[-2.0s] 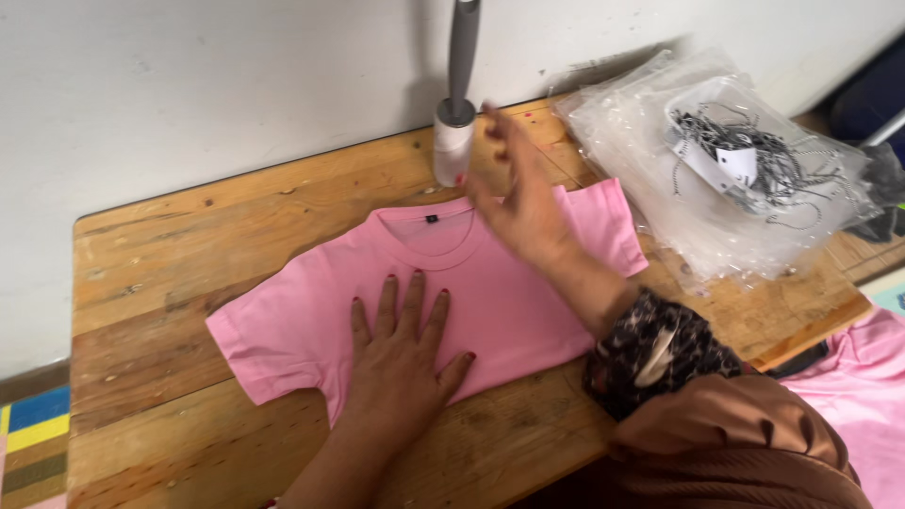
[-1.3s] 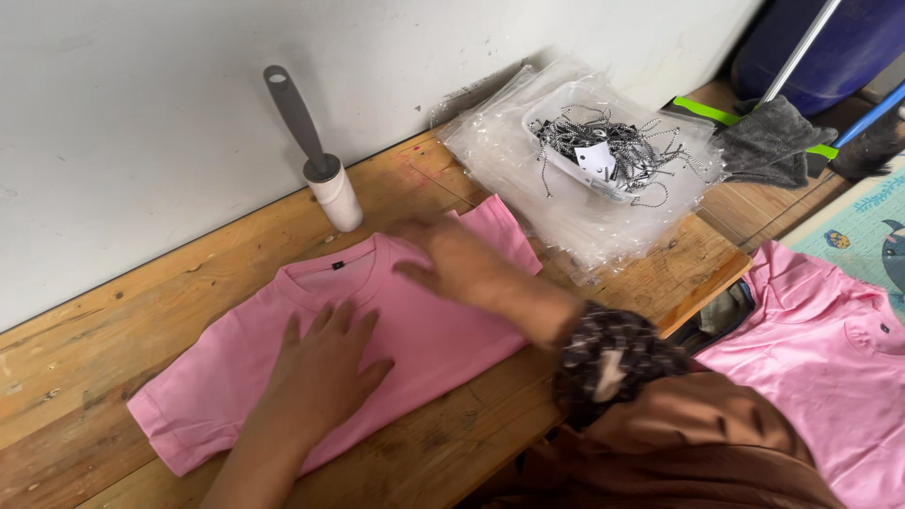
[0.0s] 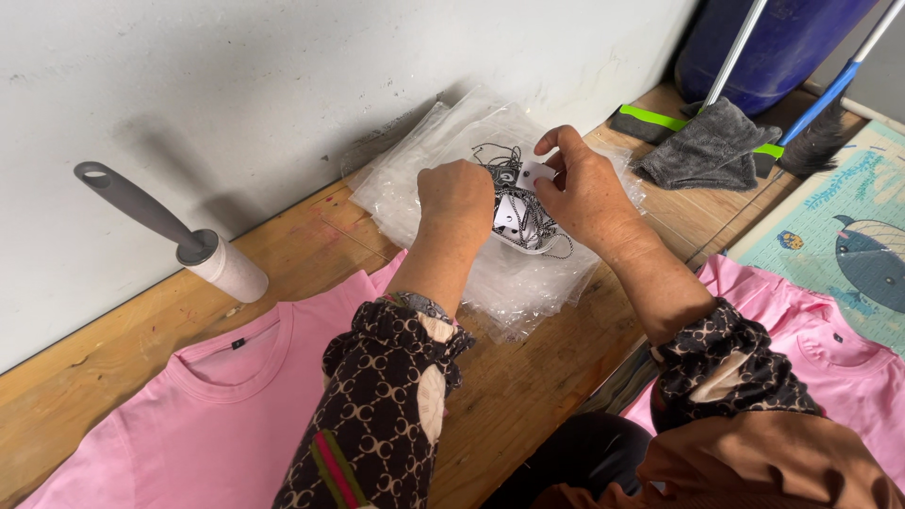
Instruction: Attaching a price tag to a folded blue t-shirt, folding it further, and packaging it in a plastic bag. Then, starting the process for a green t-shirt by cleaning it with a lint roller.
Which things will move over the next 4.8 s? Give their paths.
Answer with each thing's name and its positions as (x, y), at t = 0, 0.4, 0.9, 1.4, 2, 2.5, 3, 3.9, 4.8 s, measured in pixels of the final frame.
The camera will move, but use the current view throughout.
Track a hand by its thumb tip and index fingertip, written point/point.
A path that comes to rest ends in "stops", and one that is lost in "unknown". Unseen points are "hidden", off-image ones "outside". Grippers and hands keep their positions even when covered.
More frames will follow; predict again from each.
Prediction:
white square paper tag: (534, 177) (525, 181) (475, 194) (199, 466) stops
black-and-white twisted string: hidden (494, 146) (392, 148) (225, 401) (234, 383) (317, 345) (261, 404) hidden hidden
left hand: (462, 199)/(472, 208) (475, 144)/(489, 141) (387, 144)/(399, 128) (211, 364)/(223, 343) (232, 377)/(245, 360) (244, 390)/(244, 366) (237, 376)/(249, 367) (235, 360)/(238, 353) (235, 365)/(226, 345)
right hand: (544, 185)/(540, 154) (538, 181)/(532, 174) (498, 186)/(495, 161) (251, 380)/(234, 370) (230, 322)/(232, 335) (285, 255)/(276, 257) (221, 319)/(199, 326) (275, 333)/(265, 325) (264, 352)/(267, 348)

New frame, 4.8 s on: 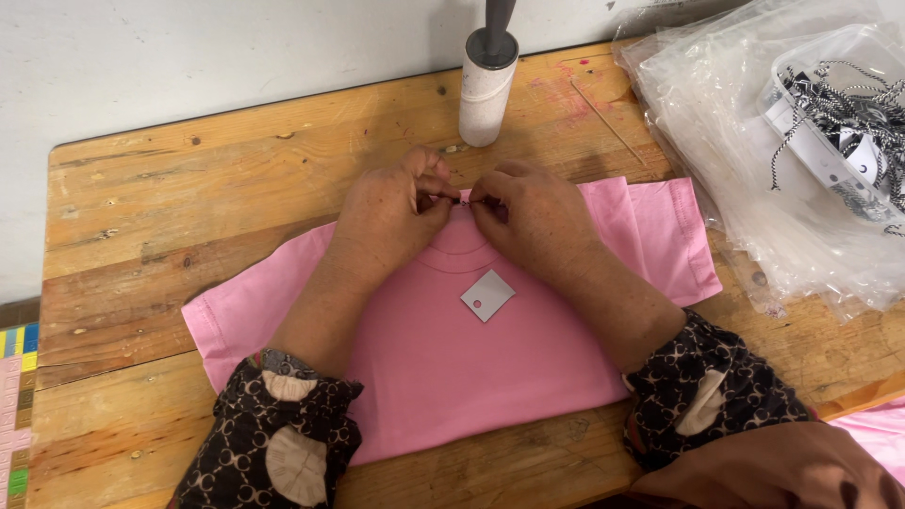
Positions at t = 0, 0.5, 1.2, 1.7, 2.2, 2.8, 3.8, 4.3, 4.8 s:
black-and-white twisted string: hidden hidden hidden (542, 183) (560, 173) (557, 184) (561, 151) (578, 172) (578, 172)
left hand: (443, 205)/(446, 179) (444, 205)/(441, 176) (443, 203)/(444, 175) (536, 208)/(535, 164) (561, 252)/(561, 188) (453, 204)/(467, 208) (444, 206)/(450, 196) (457, 193)/(453, 190) (448, 205)/(448, 187)
right hand: (477, 204)/(481, 201) (474, 204)/(478, 201) (477, 201)/(475, 197) (565, 120)/(560, 118) (597, 112)/(600, 113) (617, 106)/(623, 98) (489, 189)/(482, 180) (479, 202)/(478, 193) (476, 205)/(478, 197)

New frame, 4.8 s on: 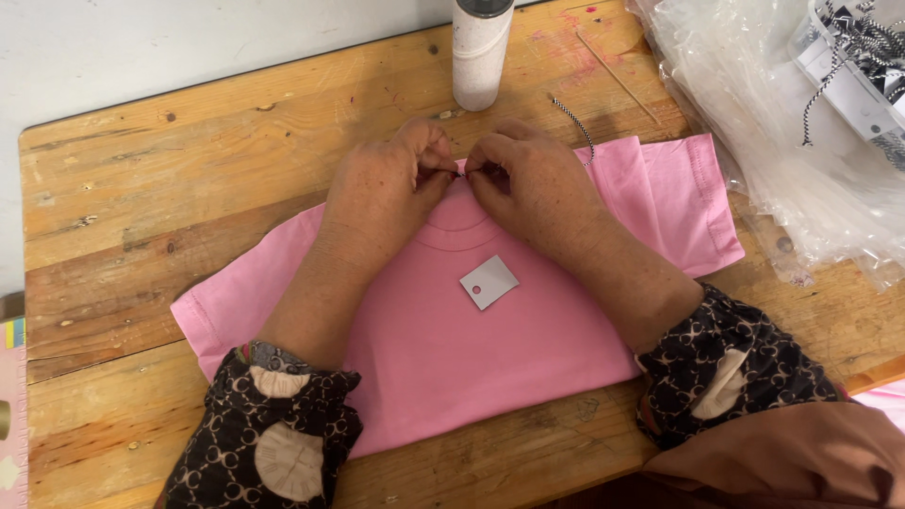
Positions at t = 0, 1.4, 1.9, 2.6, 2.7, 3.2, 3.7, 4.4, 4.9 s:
black-and-white twisted string: (584, 134) (586, 137) (586, 137) (550, 159) (548, 159) (499, 166) (488, 166) stops
thin wooden stick: (618, 78) (618, 78) (618, 78) (615, 75) (610, 55) (496, 167) (493, 172) stops
right hand: (473, 175)/(475, 167) (469, 173)/(471, 165) (469, 173)/(464, 166) (643, 79)/(624, 64) (653, 91)/(624, 78) (531, 164)/(500, 165) (525, 172)/(492, 167) stops

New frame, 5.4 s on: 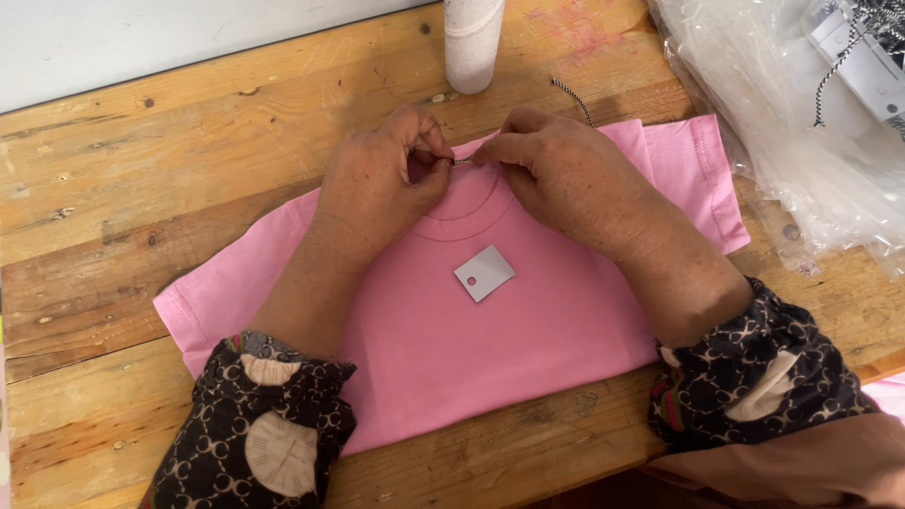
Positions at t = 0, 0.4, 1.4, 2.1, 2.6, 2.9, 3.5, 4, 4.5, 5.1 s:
thin wooden stick: (474, 161) (474, 163) (484, 146) (477, 143) (470, 150) (465, 152) (463, 151) (464, 151) (463, 146) (470, 136)
left hand: (435, 169)/(441, 155) (442, 172)/(442, 150) (442, 163)/(432, 140) (433, 162)/(423, 132) (434, 160)/(424, 139) (437, 162)/(426, 132) stops
right hand: (503, 161)/(475, 158) (503, 166)/(475, 162) (487, 154)/(481, 140) (477, 151)/(472, 144) (472, 152)/(472, 149) (465, 154)/(471, 152) (466, 160)/(472, 153) (465, 161)/(473, 155) (462, 158)/(468, 151) (468, 147)/(454, 123)

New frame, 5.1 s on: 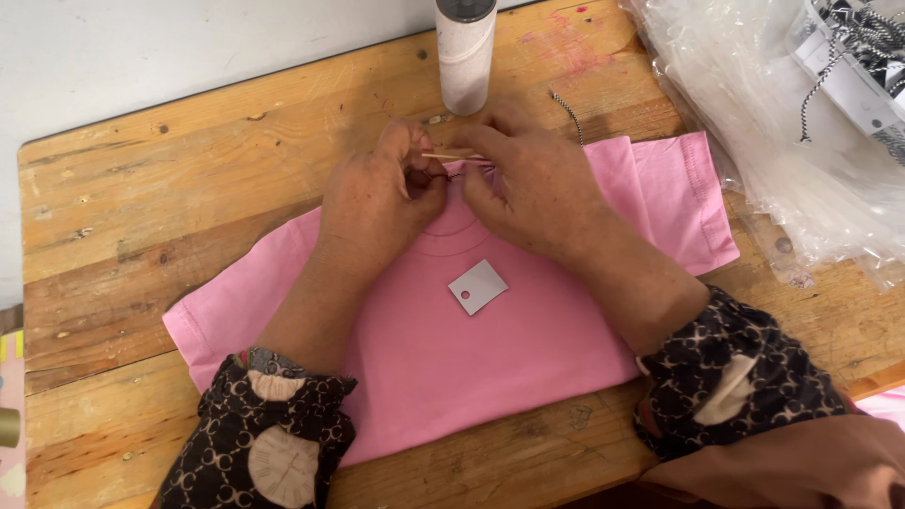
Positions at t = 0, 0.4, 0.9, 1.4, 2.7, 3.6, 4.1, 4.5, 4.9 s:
black-and-white twisted string: (574, 122) (477, 167) (561, 105) (520, 114) (492, 164) (585, 118) (584, 116) (582, 113) (571, 111)
thin wooden stick: (461, 158) (490, 163) (472, 143) (575, 138) (476, 142) (469, 155) (471, 150) (467, 155) (464, 151)
left hand: (439, 184)/(424, 154) (437, 184)/(419, 157) (442, 188)/(427, 158) (468, 171)/(480, 169) (454, 178)/(456, 162) (455, 183)/(450, 156) (457, 188)/(447, 157) (450, 183)/(442, 155) (437, 185)/(428, 168)
right hand: (462, 168)/(448, 144) (499, 165)/(493, 160) (477, 150)/(481, 147) (571, 55)/(570, 68) (468, 175)/(468, 155) (474, 175)/(472, 175) (477, 173)/(471, 171) (474, 172)/(474, 173) (466, 174)/(478, 171)

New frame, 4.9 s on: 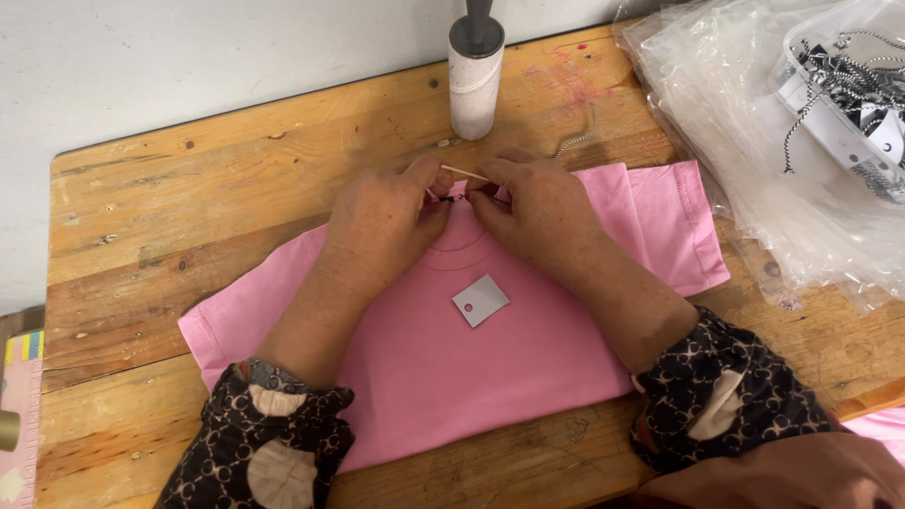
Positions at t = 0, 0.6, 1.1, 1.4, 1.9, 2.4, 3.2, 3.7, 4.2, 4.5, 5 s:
black-and-white twisted string: (570, 140) (554, 133) (553, 134) (552, 135) (552, 136) (555, 134) (553, 137) (489, 197) (556, 139) stops
thin wooden stick: (470, 174) (478, 174) (470, 176) (463, 180) (464, 183) (475, 173) (468, 178) (474, 170) (481, 199) stops
left hand: (444, 204)/(435, 188) (443, 191)/(436, 183) (440, 201)/(426, 175) (440, 205)/(425, 172) (439, 204)/(427, 177) (443, 193)/(440, 176) (441, 202)/(432, 171) stops
right hand: (471, 195)/(483, 192) (476, 188)/(483, 189) (470, 195)/(476, 190) (463, 195)/(468, 194) (463, 196)/(467, 194) (469, 192)/(477, 192) (467, 195)/(472, 194) (509, 178)/(487, 168) (503, 194)/(488, 199) stops

